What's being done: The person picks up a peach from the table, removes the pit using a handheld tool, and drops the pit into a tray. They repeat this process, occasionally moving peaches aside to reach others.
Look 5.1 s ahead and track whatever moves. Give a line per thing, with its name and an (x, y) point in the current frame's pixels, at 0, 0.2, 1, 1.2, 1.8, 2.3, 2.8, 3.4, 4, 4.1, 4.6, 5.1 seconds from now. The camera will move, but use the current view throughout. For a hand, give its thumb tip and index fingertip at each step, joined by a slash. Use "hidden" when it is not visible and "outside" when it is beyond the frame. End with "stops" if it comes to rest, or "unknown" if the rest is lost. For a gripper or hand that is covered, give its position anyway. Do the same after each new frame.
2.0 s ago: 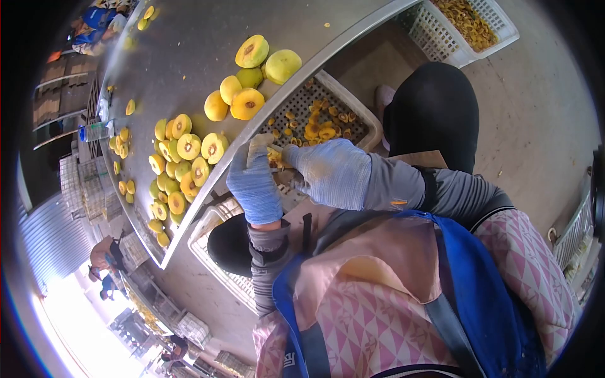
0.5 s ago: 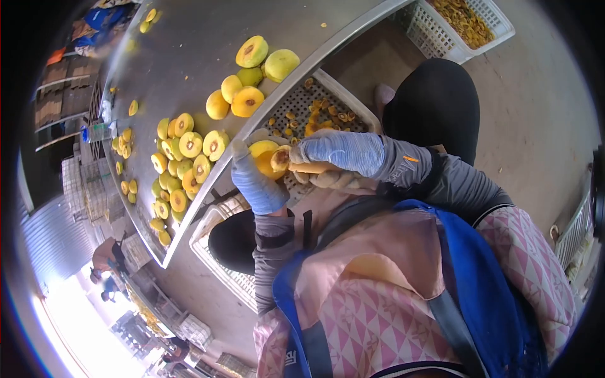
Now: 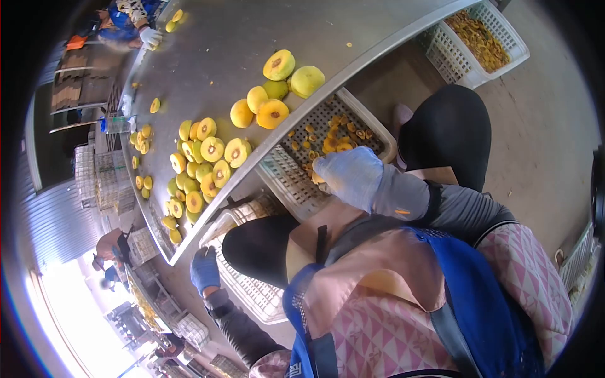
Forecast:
metal pitting tool: (319, 176) (317, 169) (289, 148) (291, 148) (294, 150) (295, 155) (300, 166) (301, 169) (305, 168) (306, 167) (315, 162) (295, 147)
orange-yellow peach half: (241, 113) (241, 113) (269, 152) (275, 151) (278, 153) (284, 153) (288, 160) (296, 155) (249, 197) (222, 233) hidden hidden
orange peach half: (272, 113) (272, 113) (272, 113) (272, 113) (272, 113) (272, 113) (272, 113) (272, 113) (272, 113) (272, 113) (272, 113) (244, 130)
left hand: (204, 243)/(199, 244) (200, 188)/(189, 180) (235, 147)/(258, 125) (256, 146)/(265, 127) (253, 151)/(264, 128) (259, 148)/(270, 128) (252, 141)/(282, 135) (277, 148)/(283, 137) (224, 192)/(232, 178) (207, 227)/(209, 217) (222, 132)/(217, 122) (213, 124)/(240, 109)
right hand: (329, 179)/(323, 167) (327, 177)/(325, 169) (295, 165)/(305, 150) (297, 164)/(308, 152) (300, 166)/(308, 150) (299, 172)/(309, 156) (303, 182)/(312, 163) (305, 186)/(307, 186) (310, 177)/(312, 168) (313, 179)/(314, 166) (324, 173)/(323, 160) (300, 164)/(307, 144)

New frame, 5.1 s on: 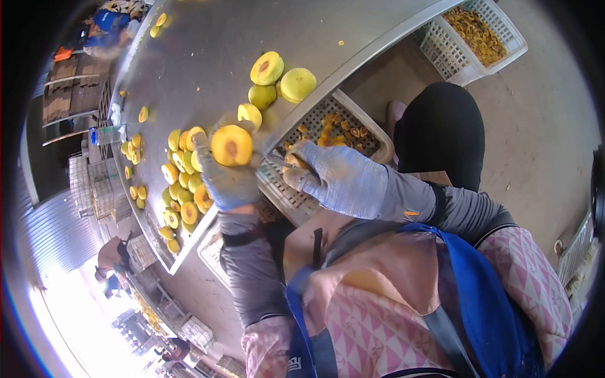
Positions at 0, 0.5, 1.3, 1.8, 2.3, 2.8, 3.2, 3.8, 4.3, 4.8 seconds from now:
metal pitting tool: (286, 162) (283, 164) (290, 175) (297, 182) (304, 176) (311, 170) (300, 154) (287, 171) (293, 181) (298, 177)
orange peach half: (232, 146) (267, 162) (280, 161) (273, 173) hidden hidden hidden hidden hidden hidden
green-yellow peach half: (262, 95) (262, 95) (262, 95) (262, 95) (262, 95) (263, 92) (249, 138) (276, 170) (283, 172) (292, 164)
left hand: (199, 140)/(227, 121) (234, 163)/(256, 137) (248, 147)/(276, 138) (249, 168)/(255, 154) unknown
right hand: (293, 181)/(299, 158) (286, 186)/(298, 166) (297, 185)/(306, 177) (306, 185)/(307, 186) unknown

